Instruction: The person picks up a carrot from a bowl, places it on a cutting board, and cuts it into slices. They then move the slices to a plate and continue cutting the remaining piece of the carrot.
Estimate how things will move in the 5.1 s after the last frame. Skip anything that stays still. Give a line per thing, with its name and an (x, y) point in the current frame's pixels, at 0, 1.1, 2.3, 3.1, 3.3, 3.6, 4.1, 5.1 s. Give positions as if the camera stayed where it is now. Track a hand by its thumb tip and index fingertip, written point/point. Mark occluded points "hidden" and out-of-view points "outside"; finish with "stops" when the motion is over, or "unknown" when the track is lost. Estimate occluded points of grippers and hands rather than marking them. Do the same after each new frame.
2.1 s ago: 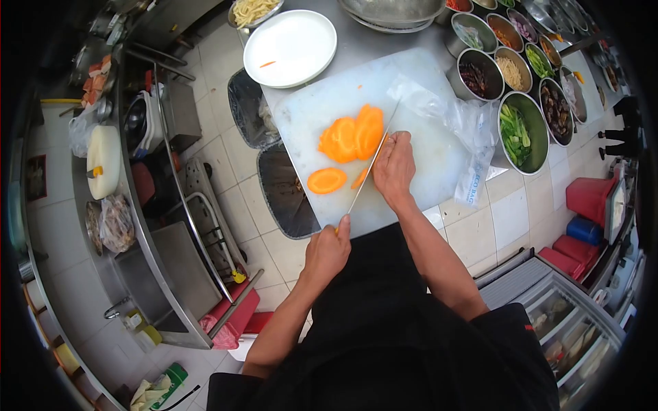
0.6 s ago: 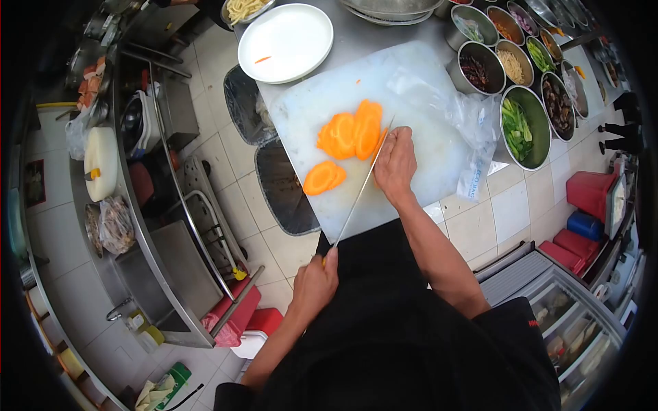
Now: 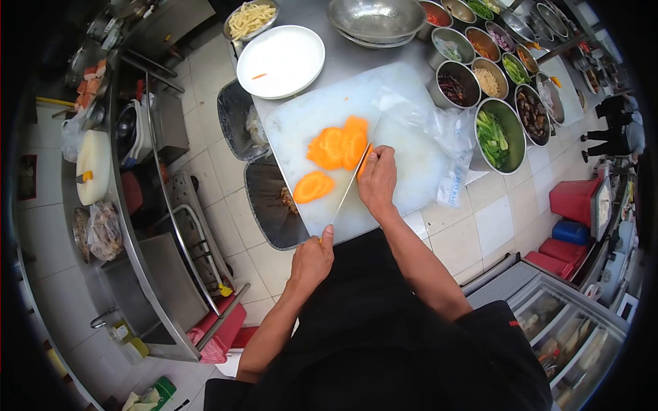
long knife with yellow handle: (342, 201) (341, 202) (343, 213) (342, 186) (344, 190) (345, 193) (270, 206) (269, 216)
carrot chunk: (366, 160) (367, 161) (367, 166) (367, 174) (383, 173) (398, 171) (424, 168) (424, 168)
left hand: (330, 226)/(320, 248) (324, 236)/(314, 256) (321, 253)/(313, 274) (325, 203)/(319, 233) (324, 204)/(320, 238) (328, 205)/(325, 238) (257, 234)/(273, 263) (258, 249)/(278, 274)
right hand: (373, 151)/(375, 150) (373, 150)/(374, 153) (376, 151)/(376, 154) (363, 171)/(376, 153) (375, 176)/(392, 151) (389, 163)/(395, 133) (320, 200)/(318, 173) (370, 146)/(363, 133)

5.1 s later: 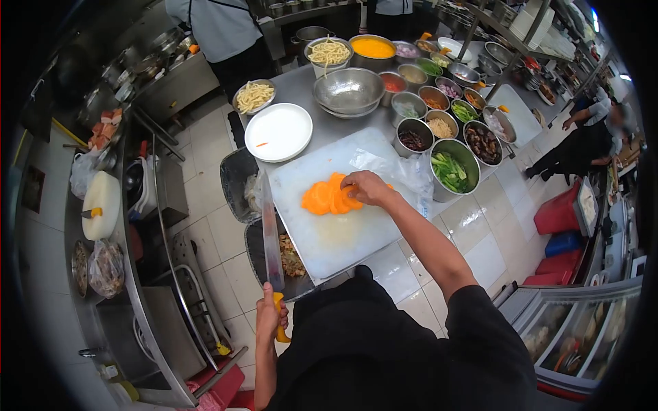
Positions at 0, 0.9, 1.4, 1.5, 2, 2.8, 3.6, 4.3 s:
long knife with yellow handle: (272, 252) (278, 251) (275, 252) (274, 253) (275, 258) (285, 259) (285, 258) (281, 257)
large pile of carrot slices: (332, 196) (333, 196) (330, 196) (326, 195) (321, 201) (316, 201) (316, 198) (304, 193)
left hand: (263, 279)/(280, 304) (270, 281)/(287, 305) (268, 282)/(286, 305) (268, 283)/(285, 306) (269, 288)/(288, 311) (278, 286)/(292, 312) (277, 284)/(291, 309) (272, 283)/(287, 307)
right hand: (351, 194)/(344, 185) (357, 187)/(351, 176) (348, 196)/(356, 175) (337, 201)/(344, 167) (326, 219)/(325, 179) (316, 209)/(313, 185) (314, 208)/(313, 182) (298, 204)/(298, 180)

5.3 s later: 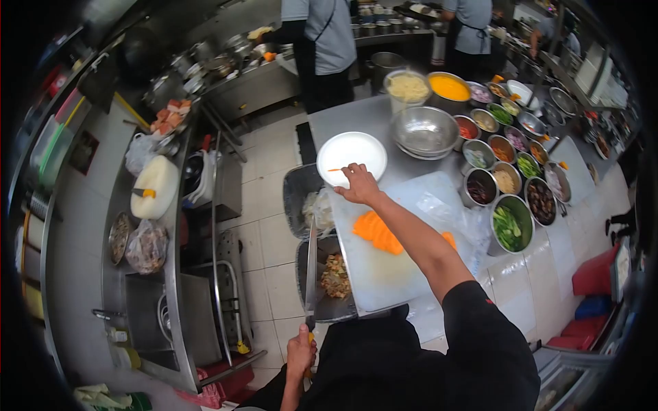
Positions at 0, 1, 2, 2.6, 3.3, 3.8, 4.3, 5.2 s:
long knife with yellow handle: (311, 293) (293, 277) (393, 282) (384, 292) (381, 300) (382, 301) (390, 297) (395, 287)
carrot chunk: (448, 241) (448, 241) (438, 247) (423, 254) stops
left hand: (302, 322)/(314, 344) (286, 313)/(290, 328) (375, 308)/(371, 331) (364, 312)/(357, 335) (364, 317)/(355, 335) (367, 320)/(357, 338) (370, 322)/(358, 340) (376, 311)/(364, 329)
right hand: (338, 188)/(344, 169) (330, 233)/(335, 212) (430, 255)/(444, 236) (426, 251)/(432, 243) (423, 243)/(427, 238) stops

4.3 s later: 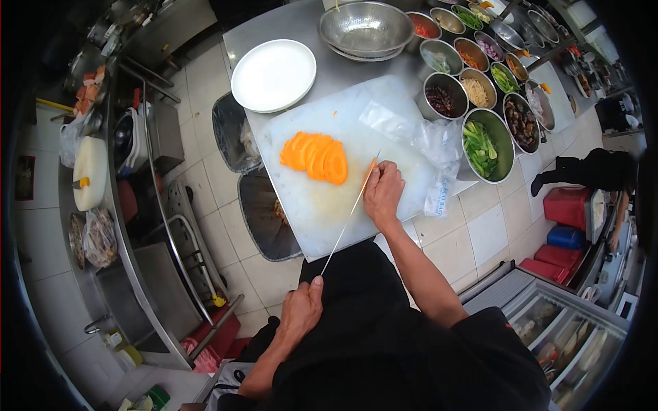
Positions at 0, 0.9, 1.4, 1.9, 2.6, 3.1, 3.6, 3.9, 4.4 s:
long knife with yellow handle: (338, 239) (344, 227) (342, 227) (332, 249) (342, 219) (335, 246) (343, 231) (338, 240) (337, 243)
left hand: (318, 275)/(311, 294) (323, 262)/(314, 282) (322, 260)/(314, 280) (311, 287)/(302, 306) (326, 249)/(316, 269) (316, 280)/(306, 298) (320, 270)/(310, 291) (319, 273)/(308, 293) (316, 278)/(305, 297)

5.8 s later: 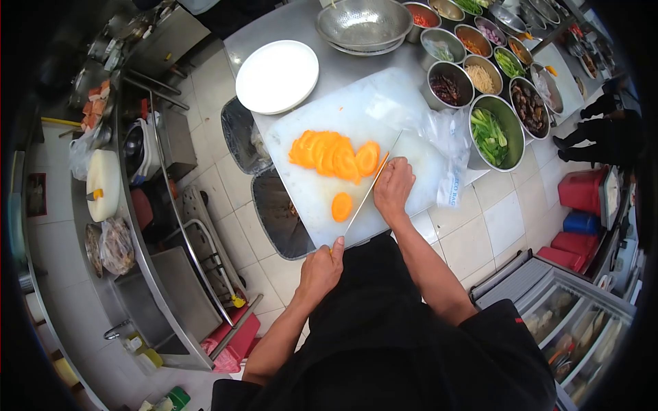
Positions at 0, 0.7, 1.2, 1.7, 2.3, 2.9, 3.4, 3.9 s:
long knife with yellow handle: (360, 206) (354, 229) (356, 213) (308, 208) (300, 222) (300, 226) (316, 235) (298, 246)
carrot chunk: (382, 170) (380, 174) (381, 182) (355, 177) (382, 185) stops
small stack of carrot slices: (367, 158) (367, 158) (367, 158) (369, 158) (372, 157) (372, 162) (360, 157) (341, 157)
left hand: (339, 238)/(329, 261) (335, 262)/(325, 280) (338, 243)/(331, 264) (294, 255)/(303, 274) (292, 265)/(305, 285) (294, 269)/(309, 288) (302, 274)/(308, 294) (287, 285)/(297, 304)
right hand: (388, 166)/(388, 163) (389, 166)/(388, 163) (388, 166)/(391, 161) (364, 174)/(353, 163) (383, 155)/(376, 147) (376, 165)/(365, 148) (363, 160)/(353, 142) (344, 160)/(332, 149)

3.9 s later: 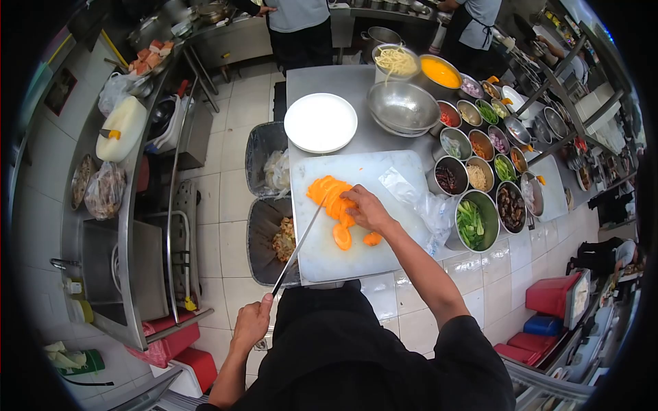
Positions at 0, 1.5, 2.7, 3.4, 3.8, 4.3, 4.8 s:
long knife with yellow handle: (288, 264) (280, 261) (327, 271) (330, 275) (334, 272) (336, 276) (348, 263)
left hand: (267, 292)/(265, 315) (263, 292)/(264, 316) (306, 288)/(291, 307) (311, 290)/(295, 307) (310, 291)/(295, 308) (307, 297)/(290, 313) (323, 285)/(306, 299)
right hand: (350, 209)/(344, 196) (343, 233)/(340, 227) (375, 244)/(387, 221) (386, 230)/(390, 225) stops

